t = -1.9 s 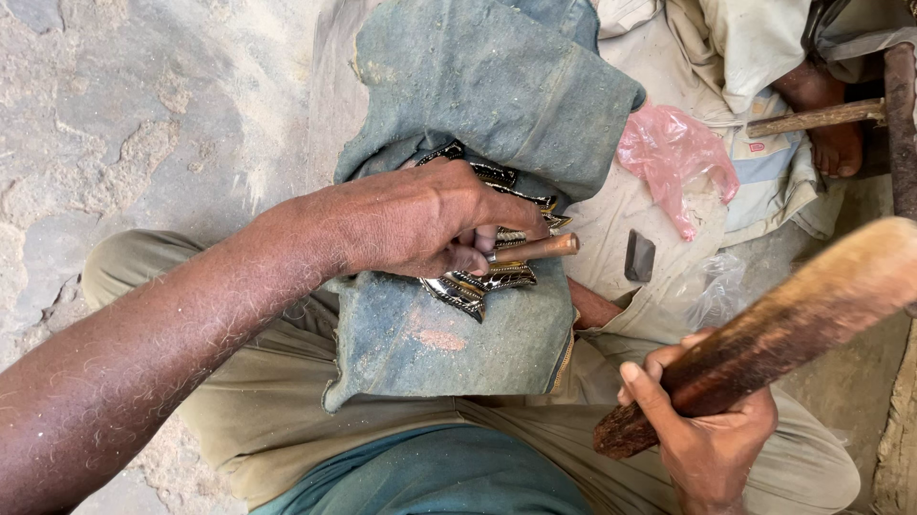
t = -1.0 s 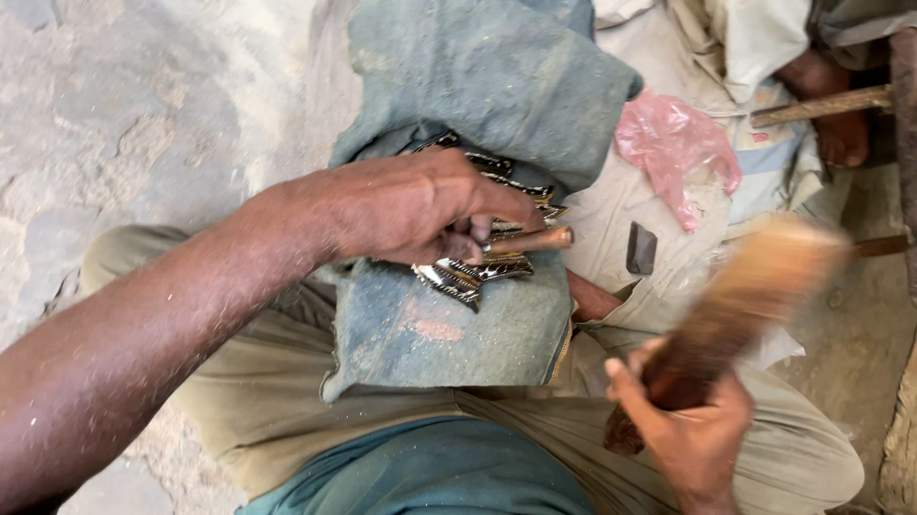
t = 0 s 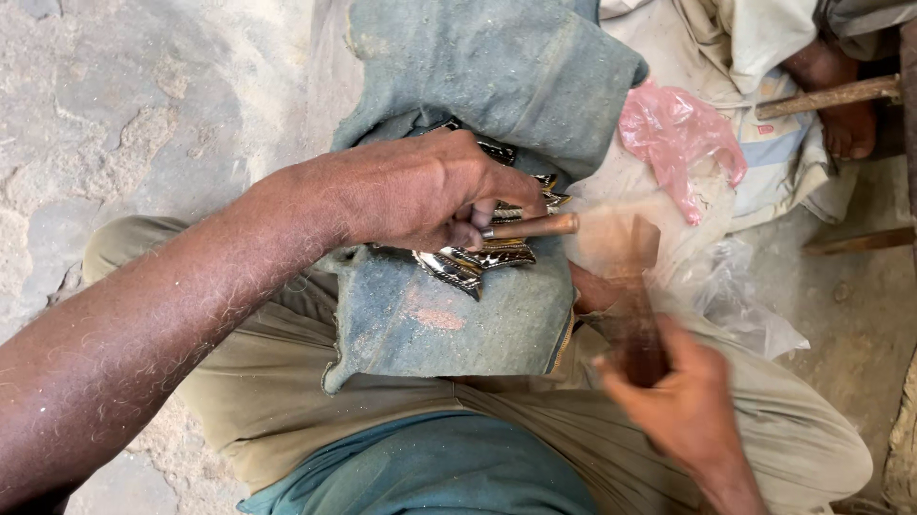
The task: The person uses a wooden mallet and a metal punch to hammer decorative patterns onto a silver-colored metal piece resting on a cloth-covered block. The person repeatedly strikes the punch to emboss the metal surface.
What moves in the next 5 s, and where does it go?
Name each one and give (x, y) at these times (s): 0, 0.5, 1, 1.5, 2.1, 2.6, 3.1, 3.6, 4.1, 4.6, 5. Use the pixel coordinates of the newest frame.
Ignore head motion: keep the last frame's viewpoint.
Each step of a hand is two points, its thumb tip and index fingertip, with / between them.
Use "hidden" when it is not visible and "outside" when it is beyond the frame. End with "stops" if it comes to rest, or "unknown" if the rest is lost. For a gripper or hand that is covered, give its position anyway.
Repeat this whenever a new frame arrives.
wooden mallet stick: (630, 315) (704, 299) (705, 187) (637, 178) (667, 165) (637, 214) (774, 228) (676, 211) (734, 174) (771, 191) (763, 184)
copper-colored metal punch: (529, 227) (528, 196) (463, 173) (462, 180) (462, 187) (464, 196) (471, 202) (473, 193) (476, 189) (483, 193) (475, 196)
left hand: (476, 252)/(544, 214) (476, 226)/(532, 188) (437, 228)/(465, 155) (437, 233)/(459, 163) (438, 234)/(464, 165) (439, 240)/(465, 173) (442, 239)/(472, 183) (445, 239)/(465, 174) (439, 244)/(473, 175) (449, 245)/(482, 176) (451, 245)/(472, 184)
right hand: (598, 356)/(622, 330) (612, 342)/(633, 321) (664, 277)/(715, 201) (694, 249)/(705, 167) (699, 258)/(722, 193) (683, 271)/(712, 210) (687, 278)/(737, 208) (668, 297)/(703, 211) (677, 268)/(700, 188) (668, 267)/(714, 203) (672, 267)/(707, 198)

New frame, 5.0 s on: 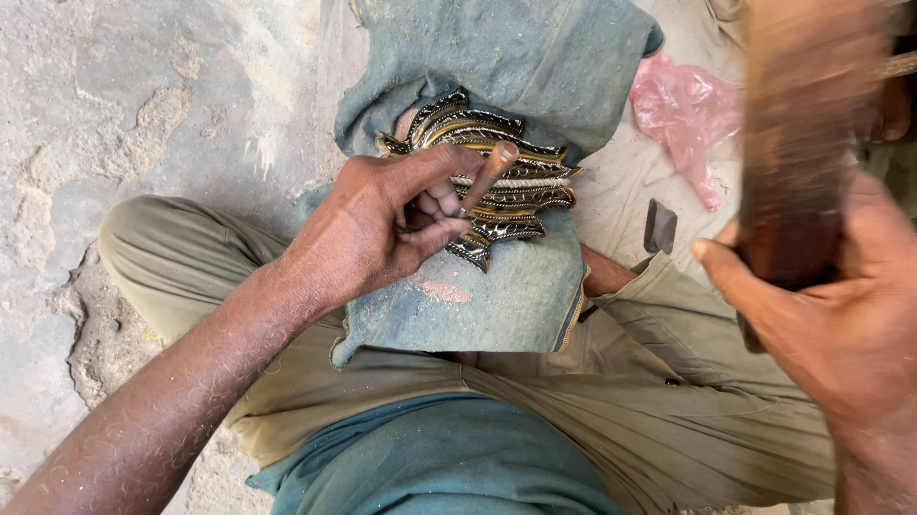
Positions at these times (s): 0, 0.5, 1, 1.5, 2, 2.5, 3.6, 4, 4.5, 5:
wooden mallet stick: (800, 157) (714, 163) (709, 178) (717, 179) (744, 240) (751, 206) (630, 245) (800, 261) (656, 267) (804, 290)
copper-colored metal punch: (487, 177) (485, 189) (476, 184) (456, 201) (508, 148) (517, 173) (519, 183) (520, 185) stops
left hand: (462, 229)/(485, 164) (458, 230)/(486, 166) (461, 232)/(489, 165) (464, 229)/(479, 173) (474, 200)/(507, 144) (486, 209)/(528, 147) (460, 212)/(533, 168) (459, 210)/(527, 171) (457, 211)/(529, 171) (465, 208)/(520, 181)
right hand: (697, 249)/(736, 175) (693, 265)/(736, 211) (700, 278)/(739, 239) (707, 275)/(759, 219) (703, 314)/(721, 245) (662, 302)/(694, 266) (634, 313)/(668, 293) (647, 301)/(674, 299) (628, 324)/(659, 311) (644, 308)/(671, 306)

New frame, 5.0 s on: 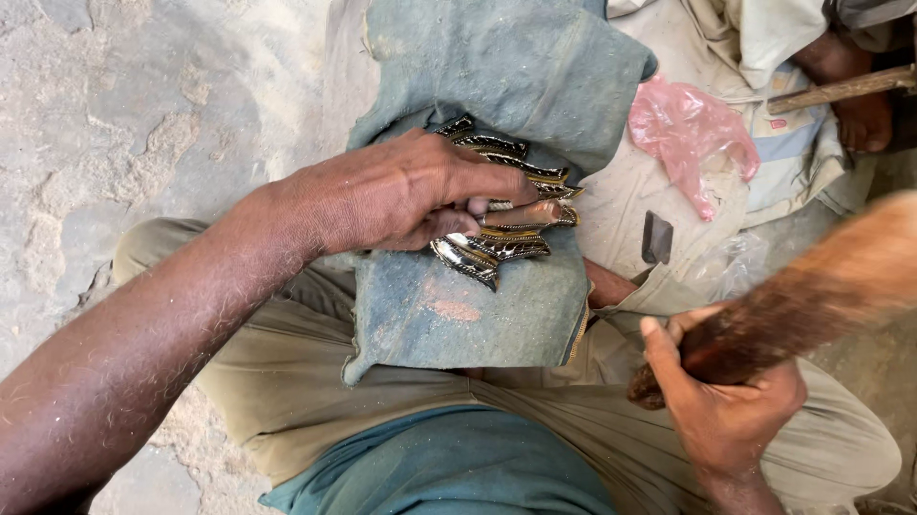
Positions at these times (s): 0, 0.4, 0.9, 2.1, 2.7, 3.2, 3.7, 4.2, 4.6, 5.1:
wooden mallet stick: (791, 300) (653, 292) (728, 302) (669, 291) (719, 206) (639, 148) (693, 133) (716, 142) (609, 178) (705, 129)
copper-colored metal punch: (519, 216) (509, 219) (511, 225) (527, 183) (496, 168) (487, 161) (495, 162) (498, 162) (495, 172) (493, 162)
left hand: (468, 231)/(519, 206) (464, 227)/(525, 203) (459, 229)/(520, 212) (492, 224)/(524, 190) (476, 219)/(496, 169) (472, 218)/(488, 168) (474, 216)/(488, 161) (472, 219)/(492, 164) (470, 218)/(490, 164) (473, 216)/(488, 157)
right hand: (642, 320)/(667, 318) (621, 333)/(650, 313) (613, 336)/(644, 318) (625, 331)/(635, 287) (628, 289)/(654, 263) (681, 225)/(695, 182) (680, 218)/(688, 187) (670, 206)/(680, 162) (664, 233)/(663, 196) (684, 210)/(696, 182)

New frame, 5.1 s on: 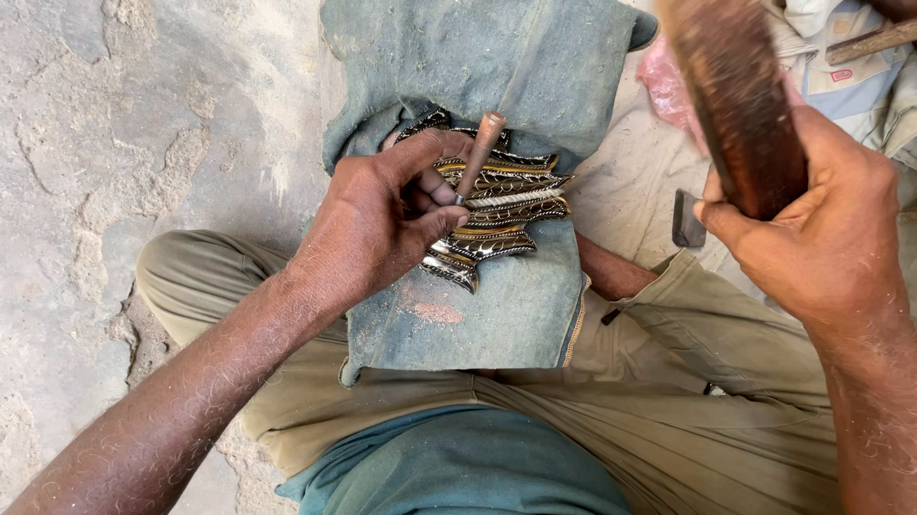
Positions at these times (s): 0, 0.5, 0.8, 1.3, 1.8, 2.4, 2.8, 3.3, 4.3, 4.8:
wooden mallet stick: (738, 100) (792, 124) (776, 105) (774, 117) (826, 155) (807, 221) (729, 306) (705, 324) (717, 325) (654, 323)
copper-colored metal punch: (477, 157) (480, 162) (486, 163) (479, 162) (484, 171) (502, 193) (595, 207) (592, 204) (594, 234) (595, 235)
left hand: (459, 218)/(470, 153) (457, 224)/(471, 160) (455, 224)/(474, 168) (458, 223)/(472, 154) (458, 220)/(482, 169) (481, 241)/(510, 181) (551, 238)/(597, 200) (548, 240)/(587, 204) (544, 252)/(610, 221) (543, 253)/(611, 219)
right hand: (711, 201)/(725, 167) (708, 194)/(728, 125) (708, 217)/(707, 166) (704, 214)/(720, 175) (713, 211)/(744, 148) (705, 286)/(744, 234) (630, 354)/(665, 316) (622, 373)/(657, 337) (629, 369)/(659, 356) (622, 375)/(649, 357)

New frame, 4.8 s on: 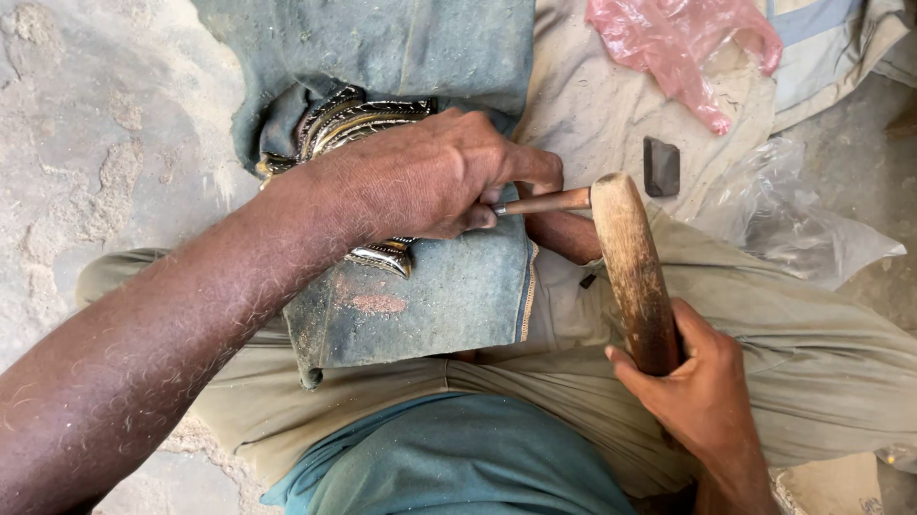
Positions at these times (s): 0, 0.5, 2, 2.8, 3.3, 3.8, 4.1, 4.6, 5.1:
wooden mallet stick: (636, 286) (677, 279) (634, 264) (738, 269) (673, 264) (634, 259) (754, 246) (701, 247) (626, 257)
copper-colored metal punch: (545, 203) (538, 201) (528, 191) (528, 197) (529, 189) (516, 192) (520, 192) (522, 182) (513, 190)
left hand: (492, 231)/(559, 182) (494, 226)/(562, 177) (494, 216)/(548, 172) (488, 216)/(536, 179) (484, 216)/(537, 170) (477, 215)/(529, 174) (477, 221)/(526, 172) (474, 215)/(524, 157) (478, 217)/(519, 169)
right hand: (608, 346)/(634, 323) (613, 332)/(643, 316) (622, 336)/(651, 308) (626, 331)/(656, 314) (611, 337)/(636, 310) (621, 327)/(643, 299) (628, 320)/(654, 298) (621, 321)/(644, 293) (621, 326)/(654, 303)

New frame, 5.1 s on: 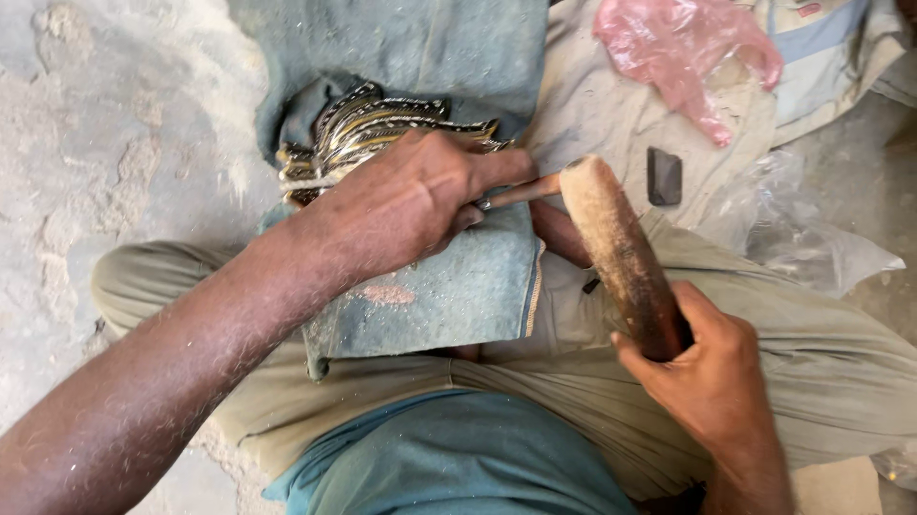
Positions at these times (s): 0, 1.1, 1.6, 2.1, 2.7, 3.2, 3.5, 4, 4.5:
wooden mallet stick: (628, 265) (745, 270) (624, 271) (636, 270) (751, 262) (757, 246) (778, 212) (684, 242) (746, 259)
copper-colored metal punch: (521, 193) (528, 197) (520, 196) (515, 201) (518, 201) (518, 158) (528, 175) (525, 186) (549, 178)
left hand: (487, 218)/(528, 173) (480, 211)/(527, 181) (482, 219)/(529, 178) (478, 208)/(530, 176) (475, 213)/(530, 181) (486, 206)/(514, 151) (483, 208)/(526, 167) (483, 199)/(533, 171) (500, 216)/(557, 162)
right hand: (620, 332)/(653, 311) (617, 338)/(643, 315) (606, 339)/(637, 318) (609, 328)/(637, 303) (615, 335)/(642, 324) (652, 333)/(702, 287) (649, 303)/(700, 249) (657, 320)/(700, 286) (636, 331)/(684, 290)

